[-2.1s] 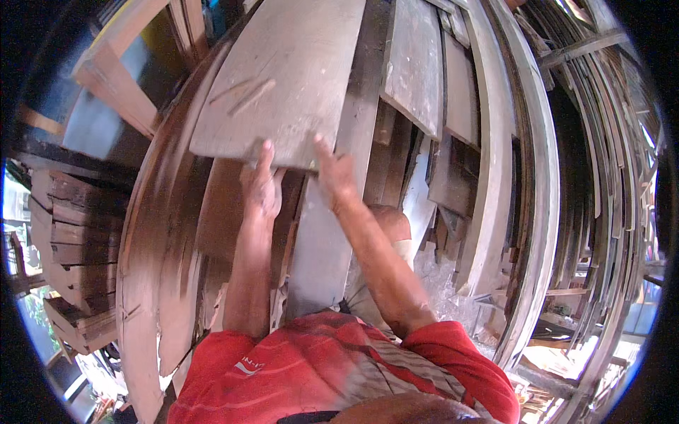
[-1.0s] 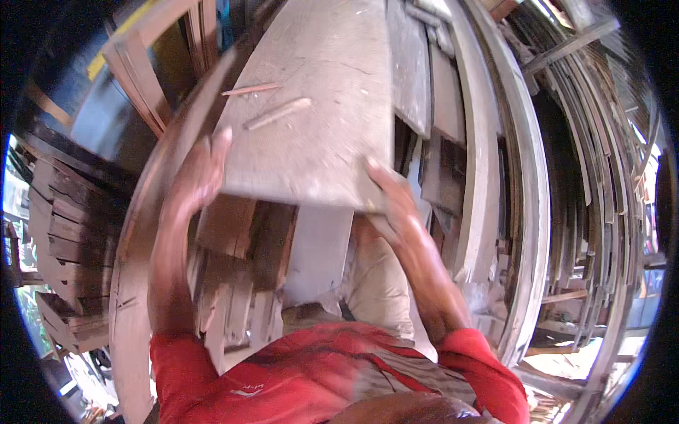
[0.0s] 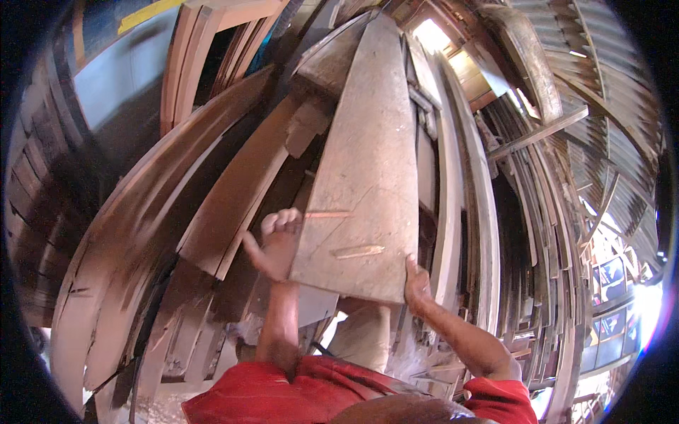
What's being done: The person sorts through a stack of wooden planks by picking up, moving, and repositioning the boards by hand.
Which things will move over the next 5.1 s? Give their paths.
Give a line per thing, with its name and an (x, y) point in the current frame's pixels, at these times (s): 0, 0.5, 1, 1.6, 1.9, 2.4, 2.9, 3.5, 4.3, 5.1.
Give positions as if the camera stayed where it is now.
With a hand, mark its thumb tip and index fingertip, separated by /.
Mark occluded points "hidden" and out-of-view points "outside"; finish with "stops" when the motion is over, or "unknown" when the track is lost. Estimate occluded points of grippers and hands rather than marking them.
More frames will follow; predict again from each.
wide light-brown wooden plank: (366, 164) (382, 171) (461, 195) (433, 206) (429, 194) (438, 193) (466, 203) (472, 200) (474, 228) (469, 226)
left hand: (244, 231)/(278, 216) (311, 174)/(379, 223) (549, 274)/(534, 272) (353, 250)/(360, 256) (381, 246)/(402, 248) (385, 226)/(401, 220) (462, 209)/(472, 210) (501, 216)/(491, 209) (427, 265)/(414, 248) (424, 286)/(405, 282)
right hand: (412, 254)/(406, 270) (419, 253)/(404, 265) (379, 270)/(374, 268) (474, 289)/(483, 286) (449, 271)/(458, 266) (457, 263)/(457, 253) (477, 266)/(462, 260) (462, 272)/(440, 266) (462, 385)/(461, 374) (473, 318)/(467, 318)

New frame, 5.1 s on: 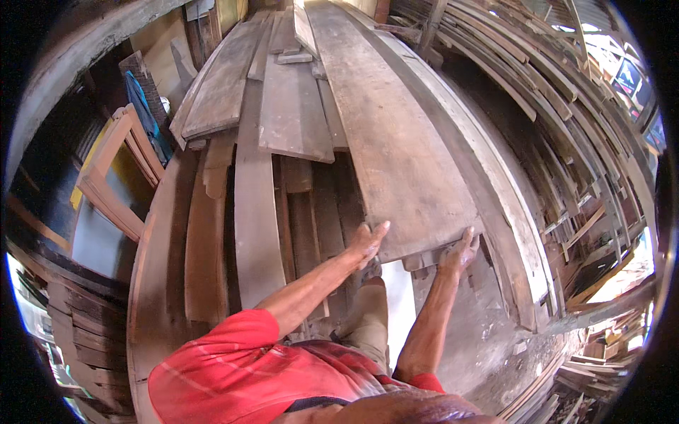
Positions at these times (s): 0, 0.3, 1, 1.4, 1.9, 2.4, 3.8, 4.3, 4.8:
wide light-brown wooden plank: (387, 132) (369, 132) (327, 143) (329, 133) (331, 154) (336, 158) (321, 79) (350, 87) (350, 87)
long narrow brown plank: (467, 154) (467, 154) (467, 154) (467, 154) (467, 154) (467, 154) (467, 154) (467, 154) (449, 150)
left hand: (390, 226)/(378, 231) (340, 210)/(323, 219) (296, 210)/(292, 208) (295, 198)/(294, 196) (300, 249)/(300, 247) (326, 278)/(329, 271) (261, 103)/(292, 97) (246, 238)/(239, 232) (238, 279)/(231, 273)
right hand: (475, 227)/(476, 228) (457, 240)/(471, 231) (373, 257)/(398, 247) (380, 248)/(363, 239) (381, 288)/(382, 279) (450, 308)/(446, 300) (451, 82)/(452, 73) (444, 235)/(453, 230) (484, 272)/(507, 256)

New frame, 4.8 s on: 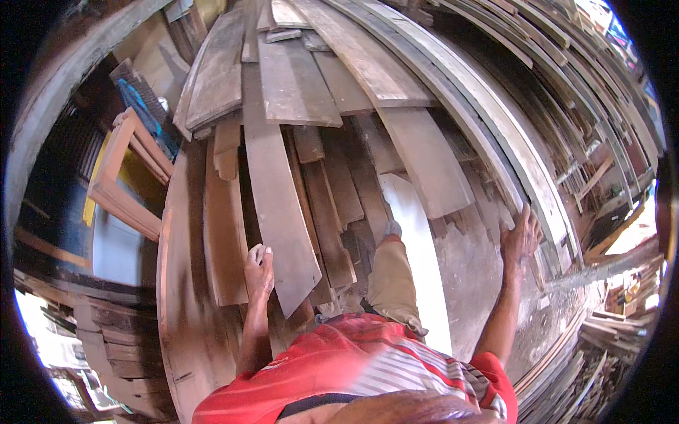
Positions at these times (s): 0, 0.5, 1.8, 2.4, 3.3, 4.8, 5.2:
long narrow brown plank: (462, 106) (467, 110) (455, 112) (450, 103) (449, 103) (425, 95) (425, 95)
left hand: (269, 250)/(261, 246) (309, 233)/(303, 227) (323, 236)/(318, 227) (447, 148)/(439, 127) (468, 150)/(445, 121) (279, 288)/(267, 282) (294, 284)/(272, 265)
right hand: (508, 220)/(529, 203) (517, 223)/(532, 220) (535, 264)/(541, 237) (530, 275)/(541, 243) (529, 287)/(540, 249) (429, 229)/(436, 212) (422, 224)/(438, 201)

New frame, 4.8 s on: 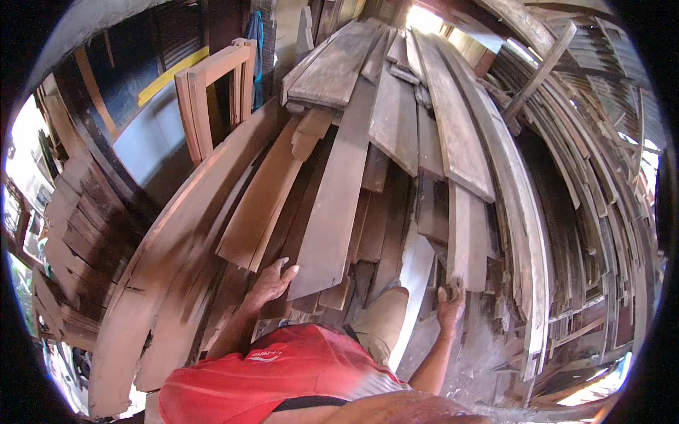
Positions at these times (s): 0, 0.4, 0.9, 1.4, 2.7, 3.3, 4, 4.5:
left hand: (296, 269)/(283, 259) (307, 274)/(296, 248) (311, 275)/(299, 264) (309, 275)/(302, 265) (308, 270)/(311, 271) (304, 270)/(305, 269) (300, 271)/(311, 278) (302, 271)/(308, 272)
right hand: (440, 291)/(452, 280) (438, 284)/(458, 273) (437, 283)/(458, 273) (362, 262)/(378, 246) (313, 235)/(328, 217) stops

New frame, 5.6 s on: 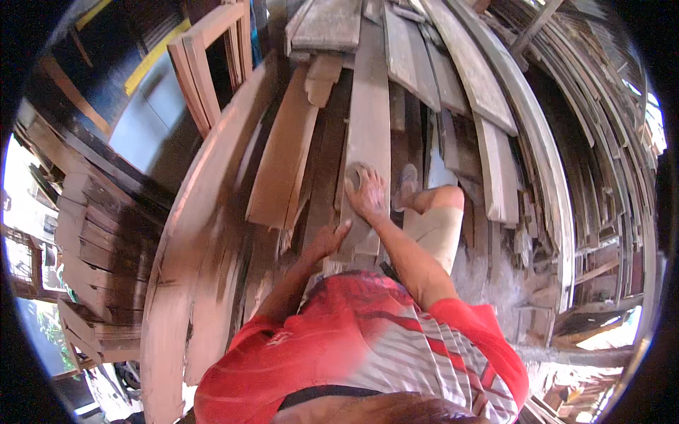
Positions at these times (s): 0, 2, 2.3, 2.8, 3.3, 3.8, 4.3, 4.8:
left hand: (347, 222)/(340, 217) (263, 196)/(252, 187) (261, 194)/(254, 186) (265, 187)/(255, 179) (263, 174)/(256, 172) (278, 178)/(256, 172) (275, 189)/(255, 182) (280, 196)/(250, 186)
right hand: (346, 182)/(357, 167) (359, 69)/(348, 65) (366, 94)/(376, 97) (354, 97)/(369, 92) (367, 92)/(383, 83) (367, 96)/(384, 87) (360, 103)/(393, 93) (384, 104)/(384, 113)

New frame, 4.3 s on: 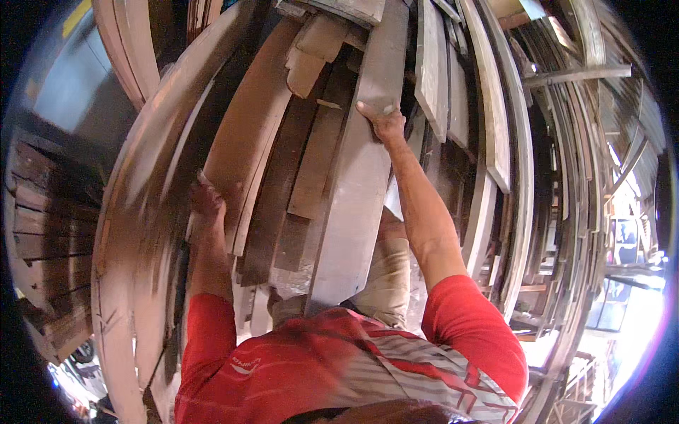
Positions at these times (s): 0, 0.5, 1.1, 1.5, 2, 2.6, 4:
wide weathered plank with whitish stains: (345, 6) (345, 6) (345, 6) outside outside outside outside
left hand: (221, 184)/(197, 171) (225, 190)/(191, 173) (223, 190)/(194, 173) (236, 188)/(202, 169) (217, 195)/(194, 180) (215, 201)/(201, 187) (218, 204)/(198, 192)
right hand: (358, 109)/(400, 104) (384, 117)/(379, 125) (372, 43)/(370, 48) (382, 20)/(389, 17) (359, 23)/(370, 18) (370, 24)/(384, 15) (374, 4)/(383, 10)

